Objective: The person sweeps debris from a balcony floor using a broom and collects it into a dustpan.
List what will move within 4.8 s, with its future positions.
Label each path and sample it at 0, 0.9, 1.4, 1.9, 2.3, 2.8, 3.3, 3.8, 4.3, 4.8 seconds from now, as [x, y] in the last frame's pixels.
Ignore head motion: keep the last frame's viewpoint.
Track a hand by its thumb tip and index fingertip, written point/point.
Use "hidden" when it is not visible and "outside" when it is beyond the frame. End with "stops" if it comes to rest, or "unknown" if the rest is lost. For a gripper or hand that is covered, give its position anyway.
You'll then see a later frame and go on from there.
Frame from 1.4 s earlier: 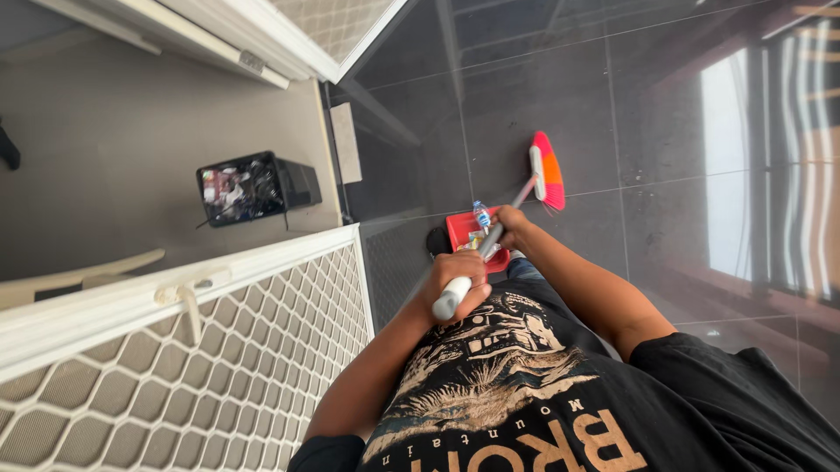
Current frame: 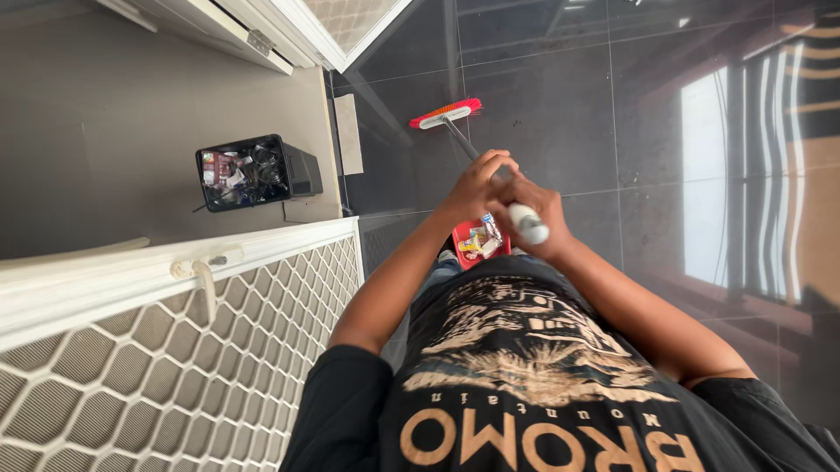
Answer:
broom with red-orange bristles and grey handle: [470, 151] [500, 141] [502, 147] [517, 184] [546, 217] [522, 166] [546, 209] [537, 206] [561, 176] [554, 213]
left hand: [509, 204]/[510, 169] [524, 173]/[525, 164] [524, 181]/[522, 172] [555, 217]/[537, 215] [585, 249]/[571, 243] [546, 197]/[535, 188] [580, 242]/[570, 237] [558, 233]/[554, 227] [594, 219]/[579, 214] [565, 235]/[560, 230]
right hand: [494, 216]/[492, 191] [572, 213]/[576, 226] [574, 210]/[577, 224] [589, 258]/[600, 272] [690, 266]/[674, 289] [608, 214]/[602, 230] [714, 274]/[702, 299] [636, 245]/[635, 264] [680, 275]/[674, 297] [656, 248]/[647, 262]

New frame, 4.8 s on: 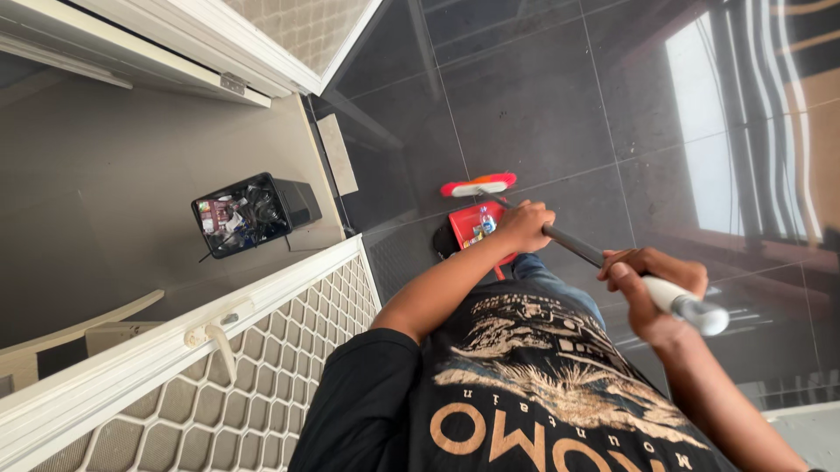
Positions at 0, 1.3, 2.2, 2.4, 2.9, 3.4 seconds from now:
broom with red-orange bristles and grey handle: [528, 220] [386, 139] [397, 204] [407, 212] [494, 232] [441, 174]
left hand: [548, 235]/[542, 231] [426, 152]/[418, 152] [434, 196]/[425, 205] [446, 206]/[438, 211] [534, 245]/[524, 244] [489, 192]/[480, 189]
right hand: [617, 255]/[612, 269] [436, 228]/[434, 222] [463, 230]/[469, 235] [465, 249]/[473, 249] [569, 261]/[578, 278] [518, 255]/[517, 248]

